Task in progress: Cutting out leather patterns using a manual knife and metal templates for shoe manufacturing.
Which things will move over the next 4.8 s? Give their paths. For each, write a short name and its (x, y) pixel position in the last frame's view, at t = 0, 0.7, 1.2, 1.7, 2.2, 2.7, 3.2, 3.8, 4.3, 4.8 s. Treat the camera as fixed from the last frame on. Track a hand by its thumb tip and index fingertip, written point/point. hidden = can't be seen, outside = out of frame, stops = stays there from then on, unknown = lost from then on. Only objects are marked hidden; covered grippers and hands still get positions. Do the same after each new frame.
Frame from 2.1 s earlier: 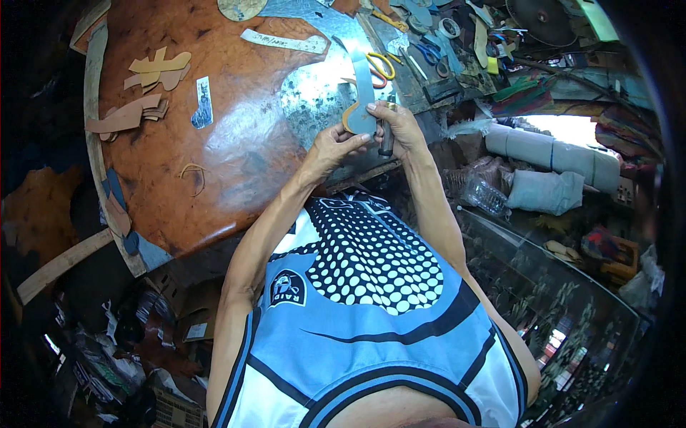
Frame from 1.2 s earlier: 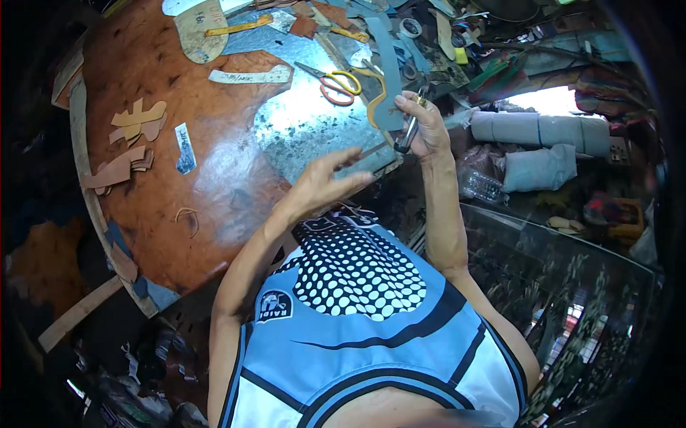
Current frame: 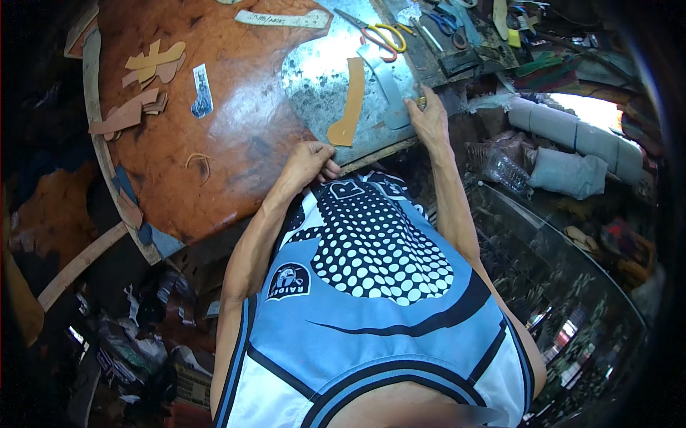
plain grey curved metal template: (390, 92) (378, 79) stops
mustard yellow curved leather piece: (352, 105) (353, 106) (353, 105) (352, 107) (352, 103) (351, 102) (100, 41) (119, 60) (105, 65) (111, 78)
dark-handled tool with brass collar: (421, 104) hidden hidden hidden hidden (408, 118) (417, 118) (419, 120) (416, 121) (412, 98)
thin flat cutting blade: (372, 133) (346, 148) (347, 146) (349, 148) (412, 114) hidden hidden hidden hidden hidden
left hand: (331, 147)/(335, 156) (325, 152)/(330, 141) (329, 151)/(330, 142) (332, 152)/(331, 143) (336, 145)/(333, 132) (346, 130)/(345, 114) (155, 37)/(152, 34) (204, 44)/(172, 40) (188, 39)/(169, 36) (325, 82)/(308, 53)
right hand: (408, 100)/(416, 90) (357, 160)/(349, 149) (358, 157)/(349, 147) (363, 156)/(355, 148) (391, 144)/(386, 133) (403, 122)/(402, 117) (410, 118)/(409, 117) (412, 120)/(413, 119) (411, 121)/(412, 118) (400, 99)/(412, 86)

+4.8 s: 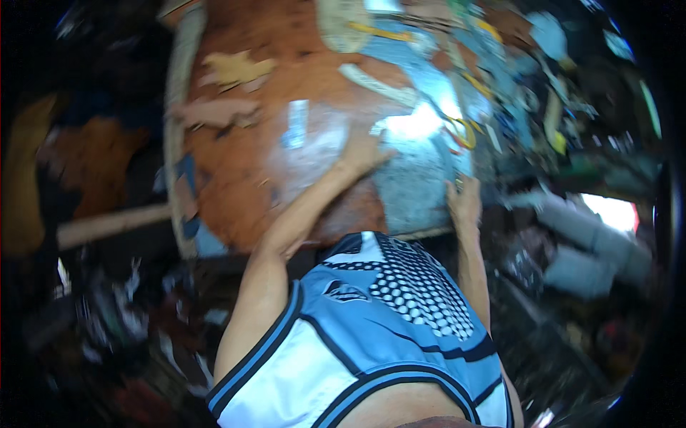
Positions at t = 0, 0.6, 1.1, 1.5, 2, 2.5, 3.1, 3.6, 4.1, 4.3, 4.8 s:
plain grey curved metal template: (449, 160) (449, 160) (449, 160) (449, 160) (449, 160) (449, 160) (449, 160) (449, 160) (436, 139) (422, 117) (416, 81)
dark-handled tool with brass collar: (459, 186) (456, 171) (456, 168) (452, 166) (453, 168) (451, 168) (452, 168) (439, 161) (449, 164) (435, 139) (433, 104)
small tan leather piece: (187, 198) (187, 198) (187, 198) (181, 190) (183, 190) (179, 182) hidden hidden (298, 12) stops
bunch of blue leather pieces: (187, 171) (187, 171) (187, 171) (187, 171) (189, 172) (190, 176) (191, 172) (183, 63) (234, 43) stops
left hand: (395, 153)/(388, 124) (319, 188)/(305, 169) (222, 168)/(198, 169) (204, 178)/(192, 172) (199, 184)/(190, 177) (193, 186)/(181, 183) (197, 196)/(187, 186) (237, 58)/(226, 60) (370, 140)/(351, 115) (392, 169)/(378, 141) (318, 145)/(317, 144)
right hand: (449, 185)/(461, 176) (450, 167)/(459, 154) (452, 164)/(461, 152) (452, 162)/(460, 150) (452, 164)/(459, 153) (451, 165)/(458, 152) (450, 167)/(457, 155) (448, 167)/(455, 154) (441, 167)/(449, 155) (429, 145)/(435, 132) (424, 101)/(432, 93)

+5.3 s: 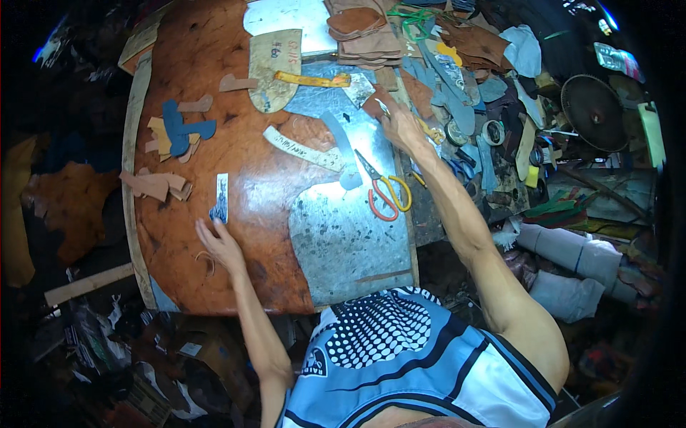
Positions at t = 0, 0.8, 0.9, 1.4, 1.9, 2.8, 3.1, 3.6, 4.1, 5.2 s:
dark-handled tool with brass collar: (384, 109) (407, 151) (407, 151) (407, 151) (407, 151) (407, 151) (407, 151) hidden hidden hidden
small tan leather piece: (237, 83) (237, 83) (237, 83) (237, 83) (237, 83) (237, 83) (237, 83) (237, 83) (237, 83) (242, 55)
yellow and white curved template: (314, 81) (313, 72) (312, 73) (318, 53) (337, 62) (282, 205) (308, 130) (328, 109) (334, 79) (183, 110)
left hand: (215, 221)/(200, 219) (235, 205)/(209, 200) (237, 205)/(211, 200) unknown
right hand: (384, 118)/(387, 106) (351, 80)/(355, 71) (342, 81)/(345, 72) (340, 71)/(333, 68) (358, 89)/(350, 82) (313, 215)/(308, 213) (334, 154)/(330, 148) (354, 122)/(361, 115) (360, 96)/(365, 90) (259, 64)/(254, 62)

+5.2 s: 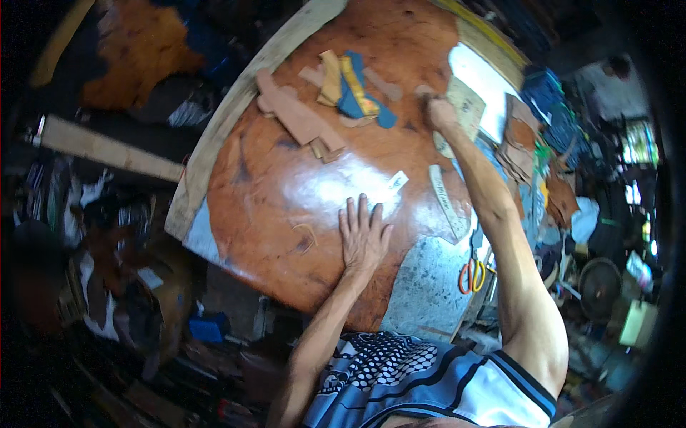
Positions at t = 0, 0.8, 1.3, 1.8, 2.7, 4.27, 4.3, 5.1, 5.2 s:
small tan leather piece: (427, 94) (356, 80) hidden hidden hidden hidden hidden hidden hidden
stack of tan leather pieces: (299, 119) (299, 119) (288, 121) (286, 110) (274, 117) (247, 200) stops
left hand: (378, 227)/(365, 205) (384, 225)/(370, 204) (387, 223)/(373, 202) (389, 222)/(374, 201) (385, 223)/(369, 200) (299, 308)/(298, 296) (298, 308)/(298, 296) (392, 270)/(398, 260) (407, 263)/(413, 250)
right hand: (415, 102)/(409, 95) (351, 87)/(355, 72) (302, 108)/(301, 98) (298, 123)/(302, 94) (278, 134)/(289, 98) (308, 277)/(304, 262) (307, 276)/(304, 262) (364, 332)/(357, 324) (397, 319)/(392, 311)

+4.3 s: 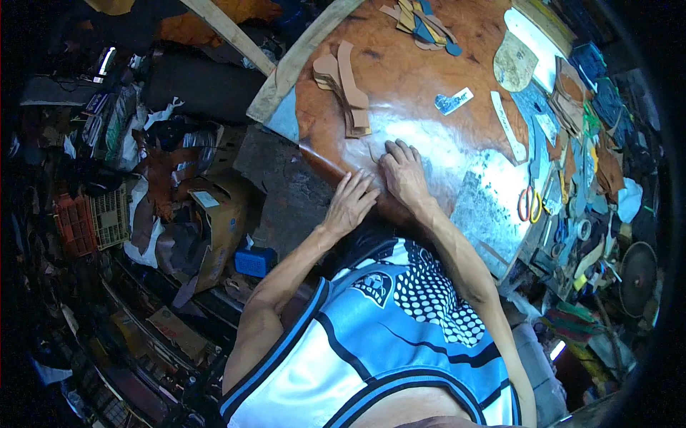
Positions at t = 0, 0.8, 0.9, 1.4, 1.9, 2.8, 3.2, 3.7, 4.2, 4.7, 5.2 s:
grey curved metal strip template: hidden hidden hidden hidden (592, 158) (563, 148) (562, 151) (562, 151) (562, 151) hidden hidden
curved metal template with lettering: hidden hidden hidden hidden hidden hidden (589, 175) (580, 137) (573, 133) (597, 141) (476, 178)
left hand: (372, 202)/(375, 189) (468, 178)/(474, 170) (481, 178)/(487, 167) (476, 186)/(482, 166) (477, 186)/(484, 165) (475, 191)/(480, 168) (474, 192)/(478, 169) (476, 191)/(480, 168) (476, 196)/(480, 173) (496, 193)/(494, 173) (348, 83)/(333, 89)
right hand: (387, 170)/(386, 156) (436, 228)/(430, 220) (468, 225)/(465, 215) (577, 204)/(577, 202) (589, 178)/(591, 176) (569, 159)/(570, 160) (589, 183)/(590, 184) (592, 176)/(593, 172) (574, 158)/(575, 153) (588, 152)/(586, 147) (500, 205)/(497, 205)

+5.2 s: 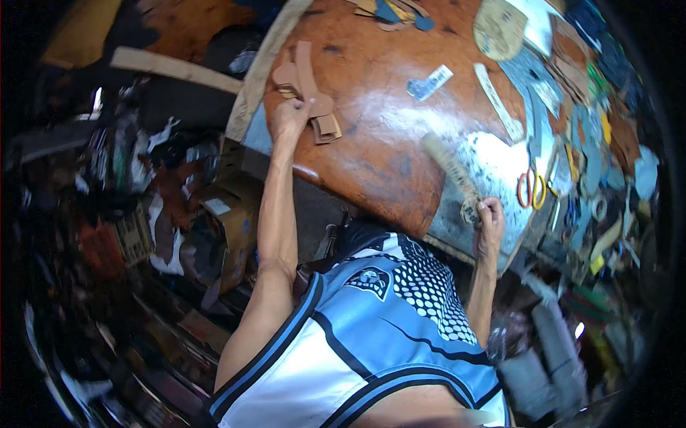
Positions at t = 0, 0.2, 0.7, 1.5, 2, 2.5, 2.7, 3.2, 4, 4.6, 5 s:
curved metal template with lettering: (454, 174) (417, 216) (526, 244) (470, 180) (467, 178) (467, 179) (468, 180) (478, 183) (493, 188) (506, 192) (515, 198)
brown curved leather piece: (307, 77) (293, 81) (479, 171) (479, 170) hidden hidden hidden hidden (478, 188) stops
brown curved leather piece: hidden hidden hidden hidden hidden hidden hidden hidden (303, 95) (316, 110) (356, 101)
left hand: (311, 100)/(300, 106) (291, 97)/(289, 101) (458, 189)/(457, 192) (463, 174)/(476, 145) (459, 175)/(476, 145) (461, 177)/(476, 147) (459, 177)/(475, 148) (460, 177)/(476, 148) (324, 113)/(293, 96) (303, 119)/(291, 106) (345, 144)/(340, 114)
right hand: (483, 202)/(481, 201) (470, 227)/(464, 226) (526, 288)/(525, 267) (462, 224)/(481, 207) (466, 226)/(481, 212) (467, 229)/(480, 215) (466, 230)/(481, 216) (468, 227)/(484, 216) (480, 221)/(500, 218) (493, 223)/(505, 226) (486, 221)/(506, 222)

